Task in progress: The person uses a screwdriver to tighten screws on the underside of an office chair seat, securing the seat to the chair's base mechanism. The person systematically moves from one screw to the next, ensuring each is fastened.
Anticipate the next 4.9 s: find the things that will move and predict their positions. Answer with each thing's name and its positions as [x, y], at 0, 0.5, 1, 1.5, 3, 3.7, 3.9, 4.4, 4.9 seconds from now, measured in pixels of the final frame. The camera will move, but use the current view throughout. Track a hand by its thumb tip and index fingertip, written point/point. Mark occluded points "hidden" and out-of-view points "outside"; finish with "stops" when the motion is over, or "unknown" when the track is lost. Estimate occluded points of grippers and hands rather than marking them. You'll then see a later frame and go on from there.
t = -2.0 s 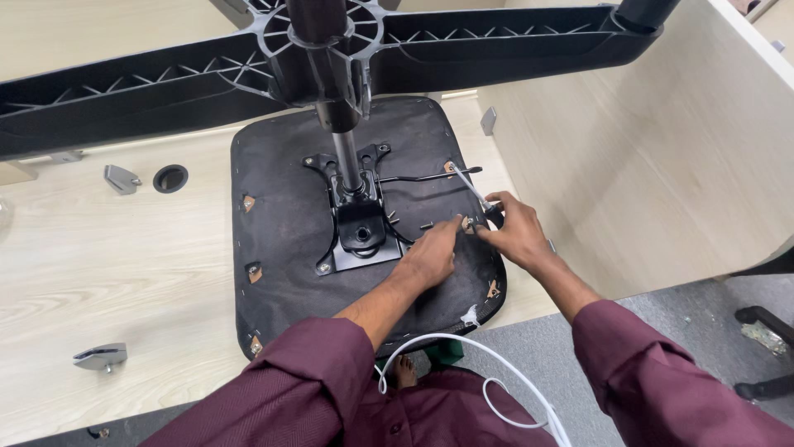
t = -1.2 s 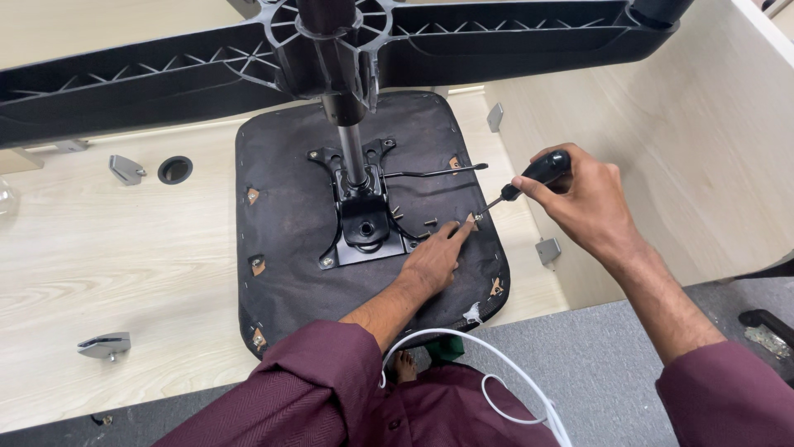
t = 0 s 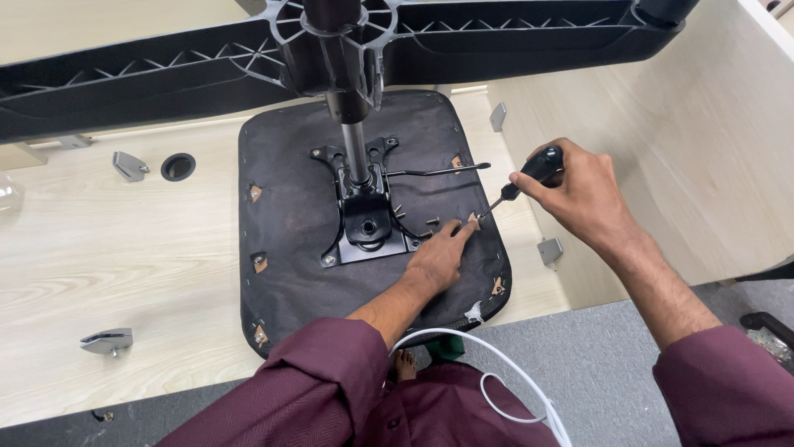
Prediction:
black-handled screwdriver: [520, 184] [510, 170] [511, 173] [509, 167] [507, 173] [509, 170] [509, 174] [512, 176] [504, 175]
left hand: [451, 270]/[472, 223] [510, 178]/[509, 165] [519, 185]/[514, 158] [523, 174]/[520, 134] [523, 186]/[517, 134] [526, 173]/[521, 118] [524, 181]/[514, 126] [527, 179]/[517, 125] [531, 178]/[525, 118]
right hand: [521, 179]/[540, 171] [499, 166]/[535, 137] [509, 157]/[518, 121] [514, 156]/[514, 134] [513, 153]/[537, 140] [521, 149]/[518, 129] [511, 158]/[540, 144] [509, 174]/[529, 134] [513, 161]/[505, 139]

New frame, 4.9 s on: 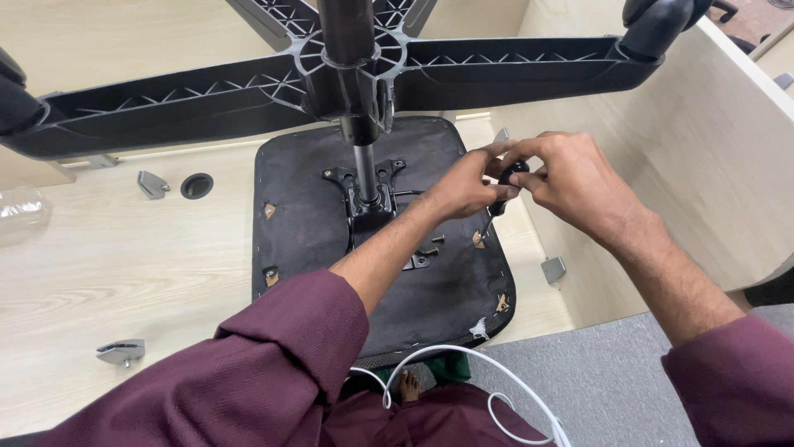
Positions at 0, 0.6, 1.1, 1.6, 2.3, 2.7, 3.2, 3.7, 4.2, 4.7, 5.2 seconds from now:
left hand: [529, 195]/[522, 141] [523, 203]/[513, 149] [528, 199]/[517, 149] [529, 195]/[521, 153] [522, 193]/[515, 152] [525, 190]/[520, 143] [528, 203]/[520, 151] [517, 198]/[512, 151] [522, 190]/[518, 144] [520, 207]/[511, 157] [520, 216]/[520, 159]
right hand: [511, 179]/[503, 159] [507, 181]/[538, 172] [510, 188]/[514, 152] [528, 191]/[505, 177] [503, 188]/[502, 154] [510, 185]/[505, 152] [511, 185]/[525, 164] [507, 181]/[535, 168] [517, 184]/[503, 165] [509, 186]/[531, 172] [513, 192]/[538, 181]

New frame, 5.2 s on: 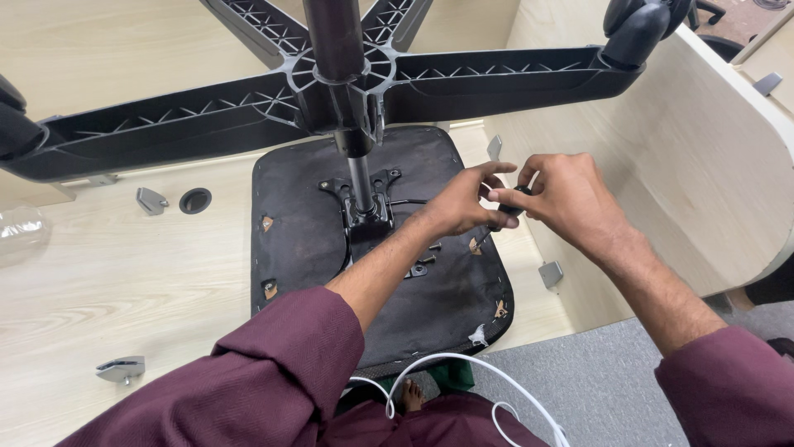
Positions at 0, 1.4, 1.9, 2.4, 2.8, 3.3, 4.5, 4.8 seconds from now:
left hand: [511, 224]/[510, 167] [514, 199]/[510, 161] [511, 202]/[512, 153] [506, 217]/[500, 166] [506, 218]/[498, 170] [508, 208]/[503, 161] [508, 215]/[504, 160] [511, 223]/[509, 160]
right hand: [503, 200]/[528, 189] [500, 203]/[519, 171] [503, 192]/[497, 172] [496, 200]/[520, 183] [496, 197]/[522, 180] [498, 194]/[524, 175] [500, 195]/[527, 186] [502, 199]/[531, 191]

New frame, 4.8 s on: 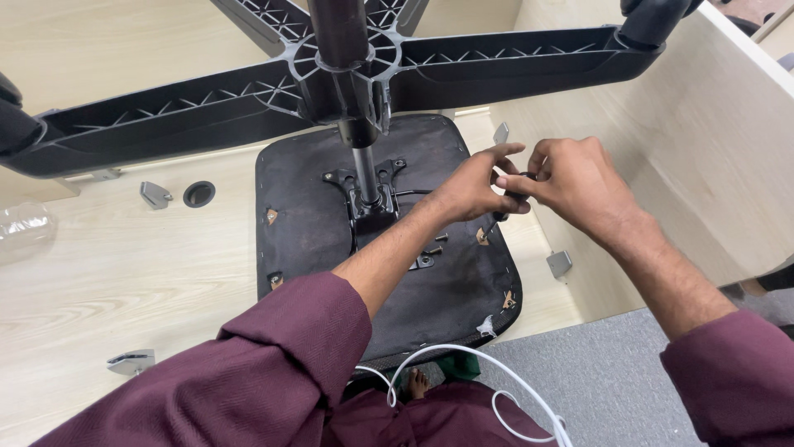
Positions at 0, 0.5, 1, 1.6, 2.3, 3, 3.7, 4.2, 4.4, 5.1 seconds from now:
left hand: [520, 210]/[518, 147] [523, 208]/[518, 151] [523, 200]/[511, 139] [517, 203]/[511, 136] [521, 194]/[508, 136] [517, 201]/[509, 147] [523, 205]/[510, 140] [525, 207]/[507, 146] [524, 205]/[510, 148] [431, 241]/[433, 225]
right hand: [511, 186]/[541, 177] [509, 187]/[538, 178] [505, 182]/[505, 161] [511, 187]/[531, 173] [510, 184]/[502, 164] [507, 184]/[537, 174] [510, 185]/[509, 167] [514, 188]/[517, 173] [511, 186]/[519, 172] [516, 176]/[554, 186]

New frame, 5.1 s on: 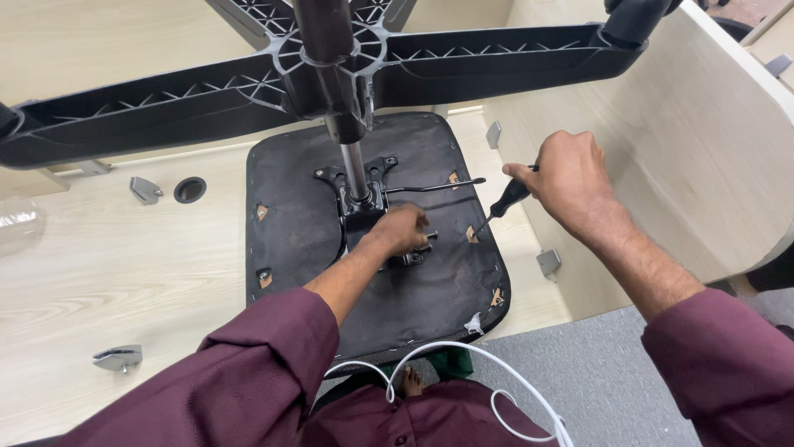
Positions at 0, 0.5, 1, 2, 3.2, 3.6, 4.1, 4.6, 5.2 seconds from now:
black-handled screwdriver: [506, 201] [497, 205] [474, 211] [466, 219] [441, 224] [436, 225] [431, 222] [427, 219] [424, 223]
small metal screw: [426, 248] [426, 248] [422, 251] [416, 256] [417, 262] [416, 261] [414, 263] [406, 263] [403, 265]
left hand: [425, 241]/[428, 224] [421, 248]/[421, 244] [426, 254]/[432, 250] [415, 259]/[417, 249] [421, 262]/[419, 254] [419, 261]/[418, 255] [428, 257]/[420, 237] [433, 243]/[430, 228] [438, 240]/[433, 225]
right hand: [509, 176]/[547, 187] [485, 215]/[500, 197] [464, 223]/[474, 206] [459, 234]/[473, 224] [443, 227]/[454, 212] [439, 227]/[447, 208] [426, 224]/[441, 203] [424, 213]/[432, 191] [415, 213]/[426, 201]

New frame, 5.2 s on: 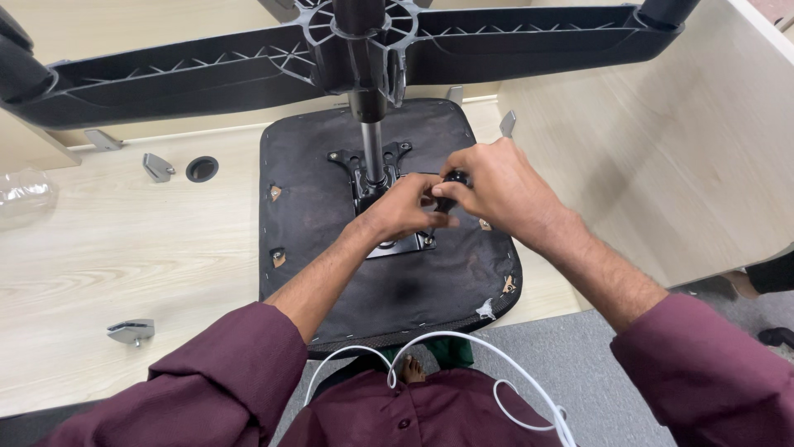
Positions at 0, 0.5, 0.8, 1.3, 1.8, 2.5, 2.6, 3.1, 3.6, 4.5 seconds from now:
left hand: [456, 222]/[451, 207] [451, 218]/[455, 202] [445, 220]/[447, 203] [451, 222]/[446, 205] [457, 229]/[454, 209] [447, 226]/[446, 211] [452, 225]/[449, 211] [431, 218]/[451, 210] [451, 213]/[448, 207] [439, 222]/[453, 214]
right hand: [437, 192]/[448, 181] [439, 189]/[442, 175] [427, 185]/[469, 189] [440, 182]/[475, 182] [434, 188]/[471, 191] [432, 193]/[466, 198] [422, 186]/[466, 187] [444, 195]/[441, 180] [453, 180]/[492, 185] [441, 193]/[441, 183]

